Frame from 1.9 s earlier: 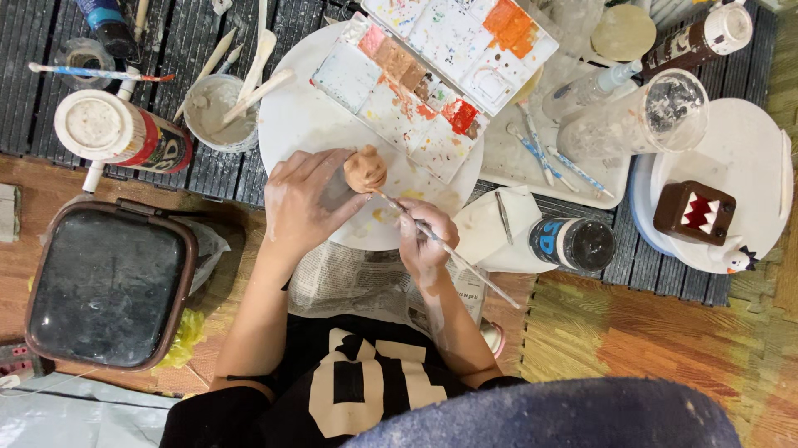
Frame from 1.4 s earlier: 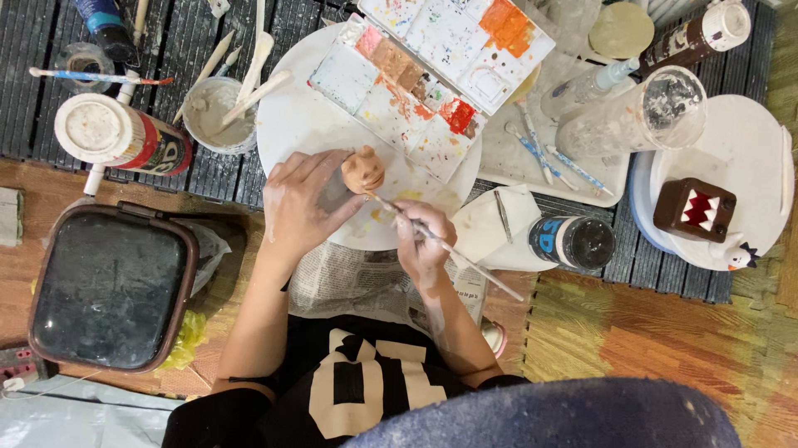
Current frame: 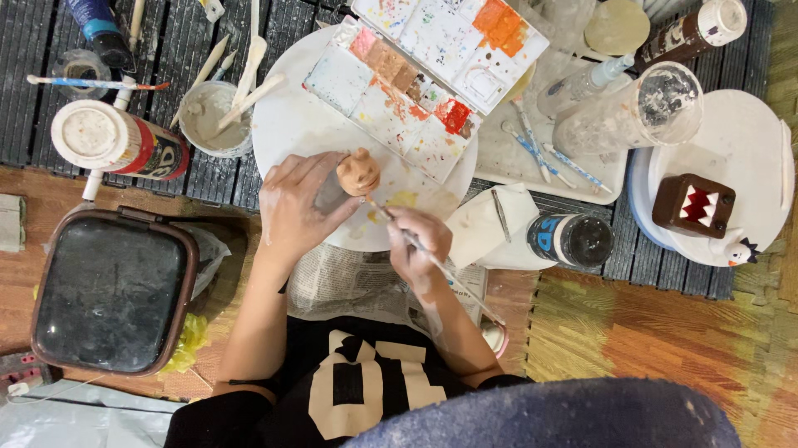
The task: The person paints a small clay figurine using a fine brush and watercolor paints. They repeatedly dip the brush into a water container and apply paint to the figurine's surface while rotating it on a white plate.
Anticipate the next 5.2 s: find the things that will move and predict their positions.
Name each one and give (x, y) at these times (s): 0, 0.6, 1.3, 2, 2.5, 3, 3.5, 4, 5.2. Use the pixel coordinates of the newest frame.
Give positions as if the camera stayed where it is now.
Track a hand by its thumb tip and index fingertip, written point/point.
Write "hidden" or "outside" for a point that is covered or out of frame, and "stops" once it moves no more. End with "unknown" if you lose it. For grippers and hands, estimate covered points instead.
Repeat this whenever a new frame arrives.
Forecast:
long fine paintbrush: (436, 261) (454, 242) (461, 236) (459, 245) (432, 264) (456, 249) (434, 259) (439, 262) (468, 250)
right hand: (390, 220)/(406, 220) (411, 207)/(422, 205) (418, 203)/(427, 199) (414, 207)/(424, 203) (385, 230)/(398, 227) (413, 210)/(425, 208) (389, 220)/(403, 217) (391, 217)/(404, 215) (415, 212)/(426, 210)

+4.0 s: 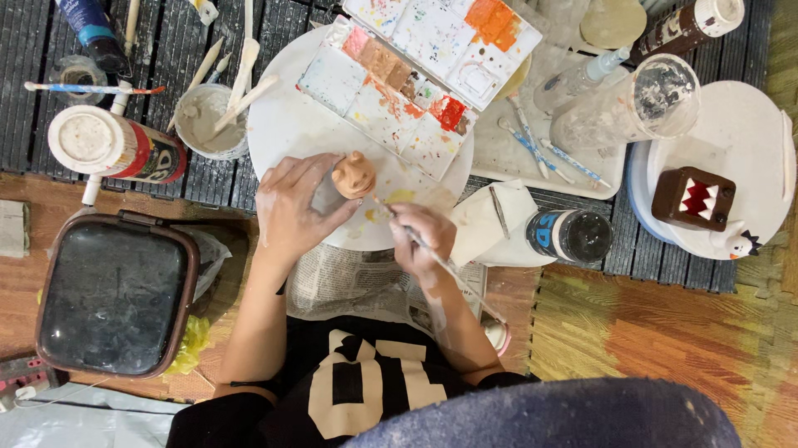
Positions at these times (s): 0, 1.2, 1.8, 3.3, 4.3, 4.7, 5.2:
long fine paintbrush: (439, 260) (468, 247) (459, 249) (458, 217) (475, 209) (468, 213) (486, 207)
right hand: (389, 215)/(402, 213) (414, 210)/(425, 208) (409, 210)/(417, 209) (406, 201)/(408, 198) (421, 197)/(422, 192) (410, 200)/(411, 199) (424, 193)/(425, 188)

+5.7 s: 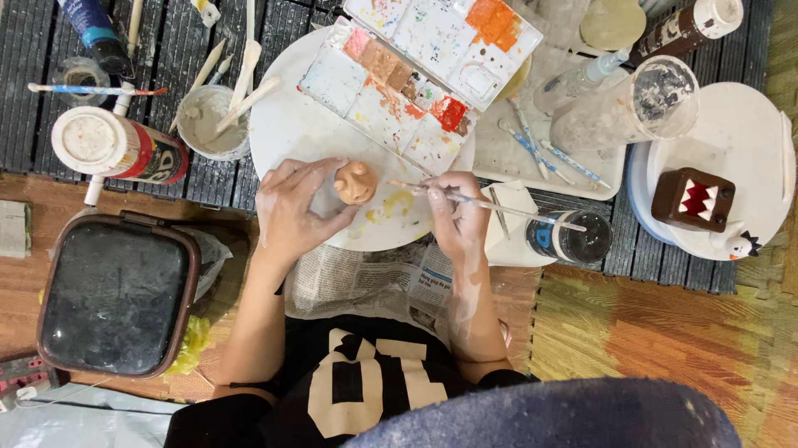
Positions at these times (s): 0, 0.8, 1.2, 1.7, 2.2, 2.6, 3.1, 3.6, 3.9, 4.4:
long fine paintbrush: (487, 205) (453, 231) (463, 232) (511, 222) (464, 207) (486, 212) (445, 246) (491, 236) (469, 233) (472, 230)
right hand: (432, 189)/(435, 185) (396, 213)/(399, 208) (401, 208)/(406, 206) (454, 199)/(457, 194) (410, 197)/(413, 194) (431, 186)/(433, 183) (388, 223)/(397, 220) (439, 212)/(445, 204) (418, 217)/(423, 211) (421, 212)/(427, 208)

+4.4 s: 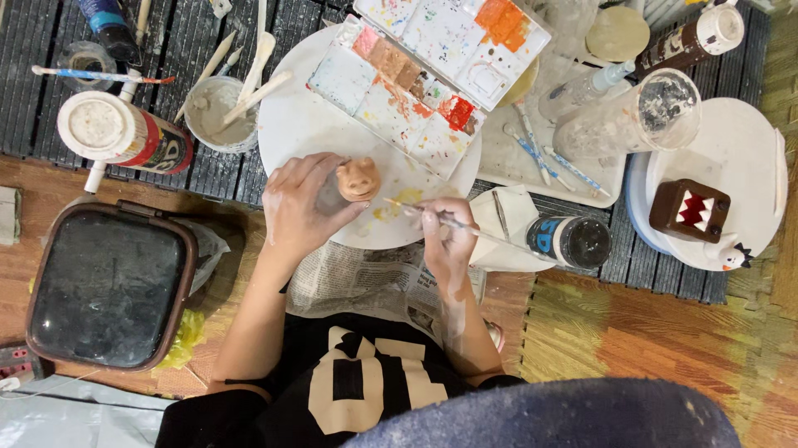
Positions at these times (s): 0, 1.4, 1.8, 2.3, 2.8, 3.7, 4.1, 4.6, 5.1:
long fine paintbrush: (473, 231) (438, 256) (452, 259) (475, 247) (487, 228) (510, 224) (519, 208) (513, 204) (476, 197)
right hand: (423, 213)/(429, 209) (390, 219)/(399, 218) (397, 215)/(409, 217) (426, 211)/(435, 208) (427, 206)/(433, 202) (460, 191)/(468, 189) (499, 190)/(502, 188) (507, 194)/(499, 191) (491, 204)/(487, 195)

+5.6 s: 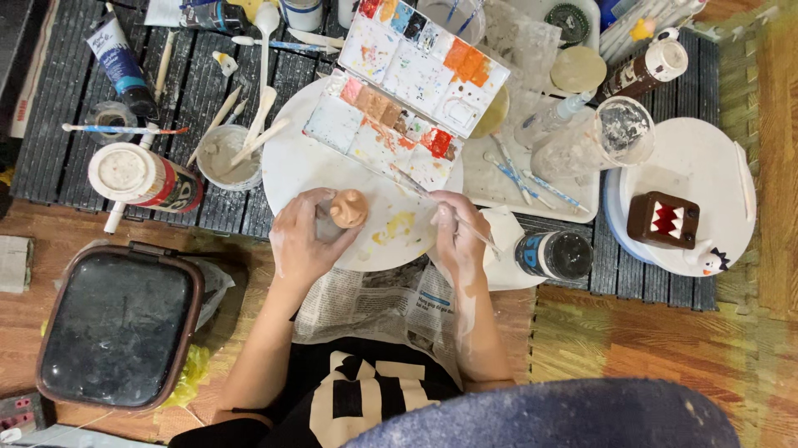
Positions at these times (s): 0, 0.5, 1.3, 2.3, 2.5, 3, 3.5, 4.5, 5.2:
long fine paintbrush: (451, 213) (460, 199) (456, 149) (455, 199) (433, 216) (437, 212) (437, 212) (440, 209) (464, 96)
right hand: (441, 204)/(436, 194) (453, 194)/(456, 185) (425, 133)/(431, 130) (458, 181)/(453, 179) (435, 210)/(426, 208) (413, 207)/(408, 207) (420, 206)/(416, 205) (425, 203)/(419, 203) (478, 101)/(469, 96)

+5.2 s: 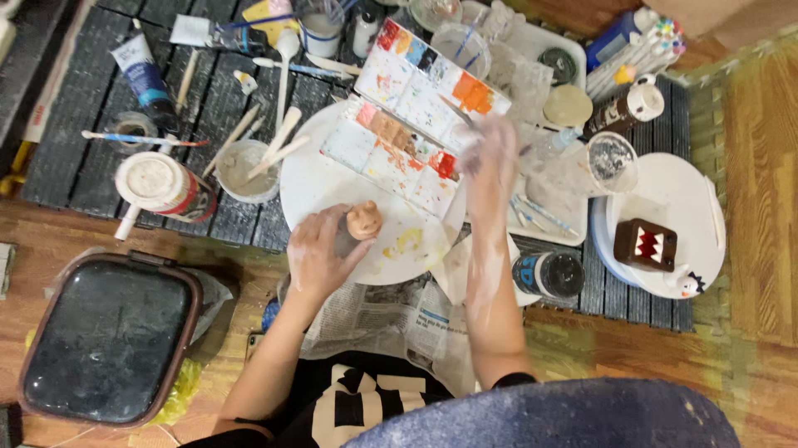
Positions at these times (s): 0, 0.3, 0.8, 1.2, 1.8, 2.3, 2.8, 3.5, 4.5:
long fine paintbrush: (474, 127) (364, 1) outside (465, 100) (445, 150) (452, 136) (455, 175) (464, 241) (467, 238)
right hand: (486, 132)/(478, 128) (352, 2)/outside (329, 5)/(332, 7) (459, 103)/(465, 101) (428, 149)/(431, 142) (422, 139)/(429, 131) (443, 180)/(442, 166) (415, 234)/(416, 232) (420, 230)/(421, 230)

